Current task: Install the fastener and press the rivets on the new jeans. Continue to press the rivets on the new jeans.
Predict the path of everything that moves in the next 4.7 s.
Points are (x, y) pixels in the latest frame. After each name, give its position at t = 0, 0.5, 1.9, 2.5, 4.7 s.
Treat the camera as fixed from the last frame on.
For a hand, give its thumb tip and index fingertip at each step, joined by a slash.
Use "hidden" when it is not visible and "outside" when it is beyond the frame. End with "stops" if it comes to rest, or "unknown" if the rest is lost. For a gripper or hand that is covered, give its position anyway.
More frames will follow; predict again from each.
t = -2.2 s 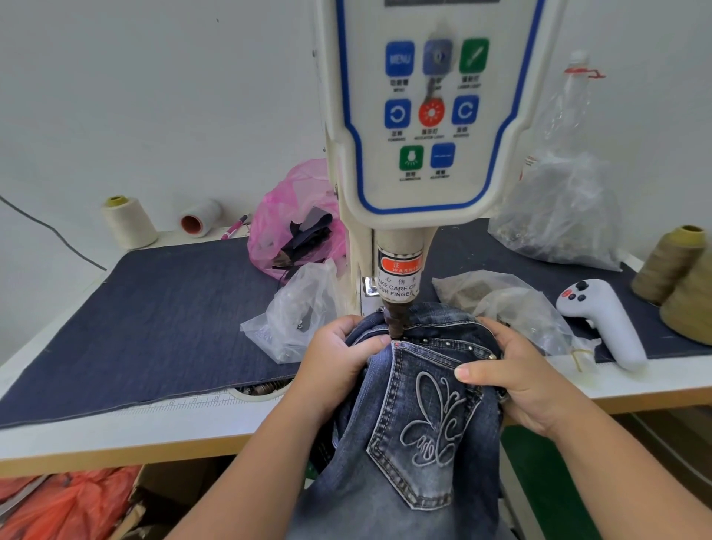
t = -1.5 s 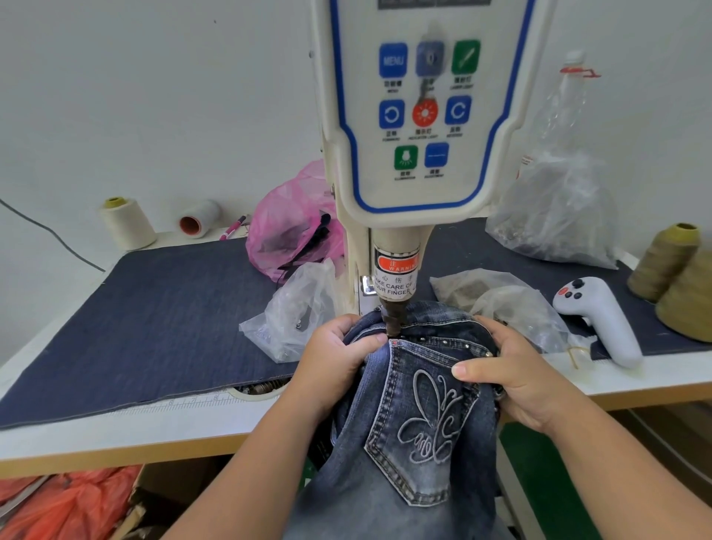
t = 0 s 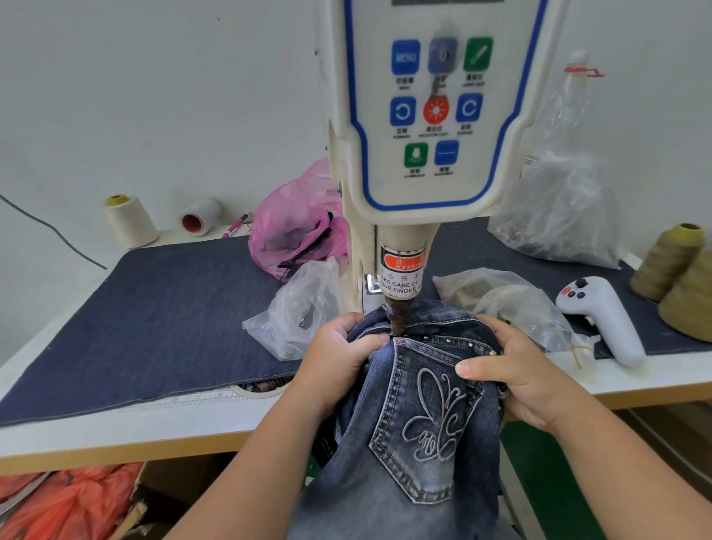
blue jeans with embroidered pocket: (411, 422) (410, 423) (410, 422) (403, 438) (142, 309)
left hand: (390, 338)/(393, 327) (390, 339)/(393, 327) (386, 339)/(392, 328) (382, 348)/(385, 346) (67, 87)/(51, 72)
right hand: (458, 379)/(442, 330) (459, 379)/(442, 330) (456, 379)/(441, 329) (458, 402)/(453, 338) (297, 437)/(291, 409)

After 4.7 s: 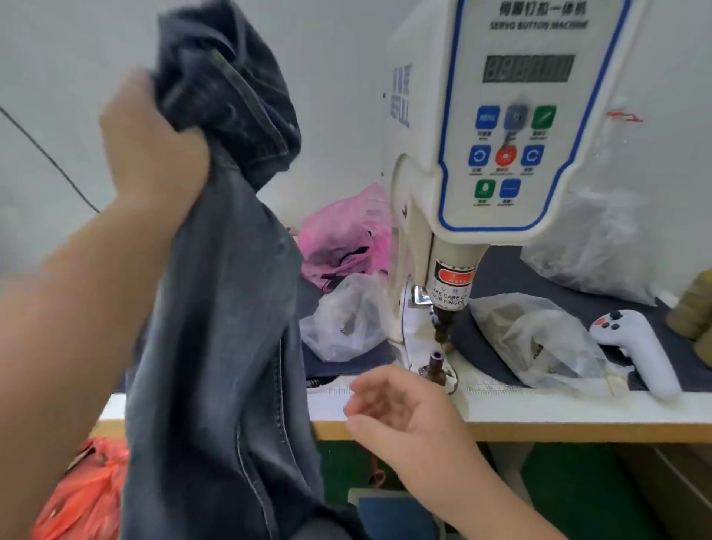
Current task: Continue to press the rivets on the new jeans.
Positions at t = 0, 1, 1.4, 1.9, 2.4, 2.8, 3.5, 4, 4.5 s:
blue jeans with embroidered pocket: (220, 301) (263, 326) stops
left hand: (190, 116)/(177, 104) (334, 330)/(332, 327) (335, 331)/(335, 319) (324, 322)/(336, 321) (349, 297)/(348, 304) (392, 325)/(392, 316) (428, 341)/(422, 323) (428, 344)/(427, 320) (410, 354)/(418, 321)
right hand: (351, 424)/(349, 397) (497, 364)/(495, 363) stops

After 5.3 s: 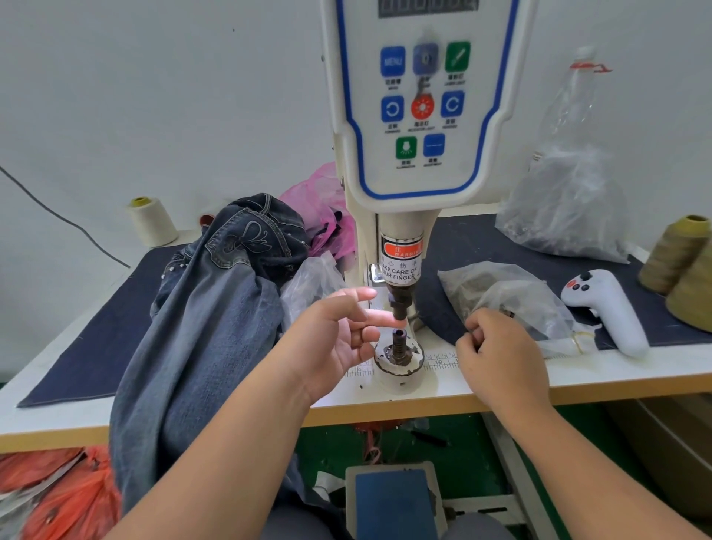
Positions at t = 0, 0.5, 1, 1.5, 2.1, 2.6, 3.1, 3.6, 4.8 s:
blue jeans with embroidered pocket: (209, 324) (209, 324) (209, 324) (209, 324) (209, 324) (209, 324) (209, 324) (209, 324) (226, 336)
left hand: (364, 324)/(379, 296) (363, 333)/(384, 308) (309, 310)/(317, 310) (318, 305)/(313, 293) (313, 291)/(313, 294) (356, 302)/(362, 304) (390, 329)/(386, 337) (390, 332)/(383, 336) (245, 269)/(197, 242)

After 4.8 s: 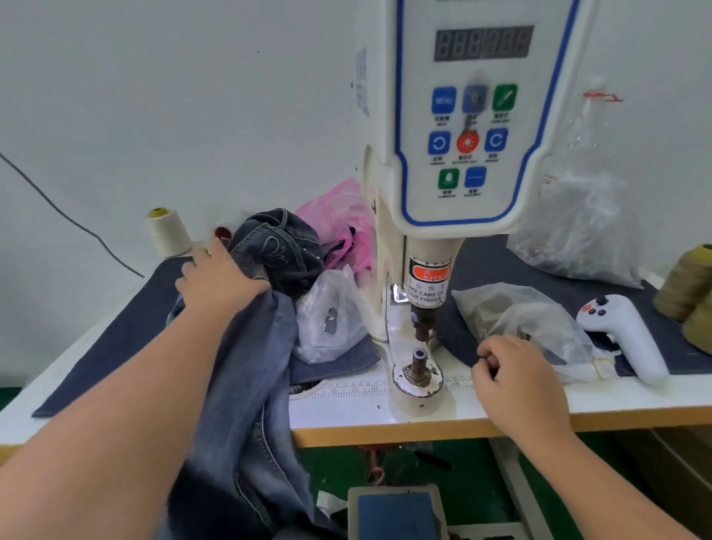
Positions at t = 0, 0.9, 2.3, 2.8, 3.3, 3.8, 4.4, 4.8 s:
blue jeans with embroidered pocket: (243, 351) (189, 346) (411, 509) (430, 522) (389, 505) (379, 495) outside (418, 485)
left hand: (262, 284)/(215, 255) (139, 272)/(114, 233) (408, 481)/(396, 482) (427, 472)/(433, 415) (365, 413)/(391, 401) (339, 405)/(340, 399) (396, 440)/(416, 428) (409, 403)/(400, 394)
right hand: (483, 366)/(478, 363) (480, 341)/(455, 345) (490, 438)/(482, 415) (508, 480)/(507, 447) (448, 466)/(459, 420) (419, 528)/(425, 465) (459, 503)/(456, 523) (430, 386)/(438, 389)

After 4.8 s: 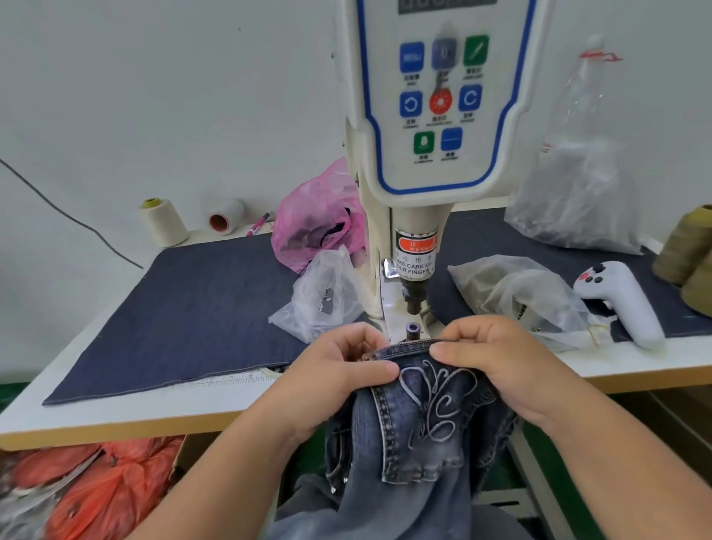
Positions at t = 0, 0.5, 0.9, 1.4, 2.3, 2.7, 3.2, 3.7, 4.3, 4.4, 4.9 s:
blue jeans with embroidered pocket: (412, 451) (405, 412) (407, 416) stops
left hand: (401, 374)/(391, 366) (394, 326)/(392, 337) (399, 333)/(393, 343) (399, 335)/(393, 343) (396, 337)/(390, 344) (394, 336)/(391, 344) (396, 334)/(391, 343) (393, 333)/(391, 341) stops
right hand: (422, 358)/(430, 359) (431, 329)/(434, 335) (441, 333)/(443, 341) (439, 332)/(440, 342) (444, 333)/(444, 337) (444, 333)/(442, 337) stops

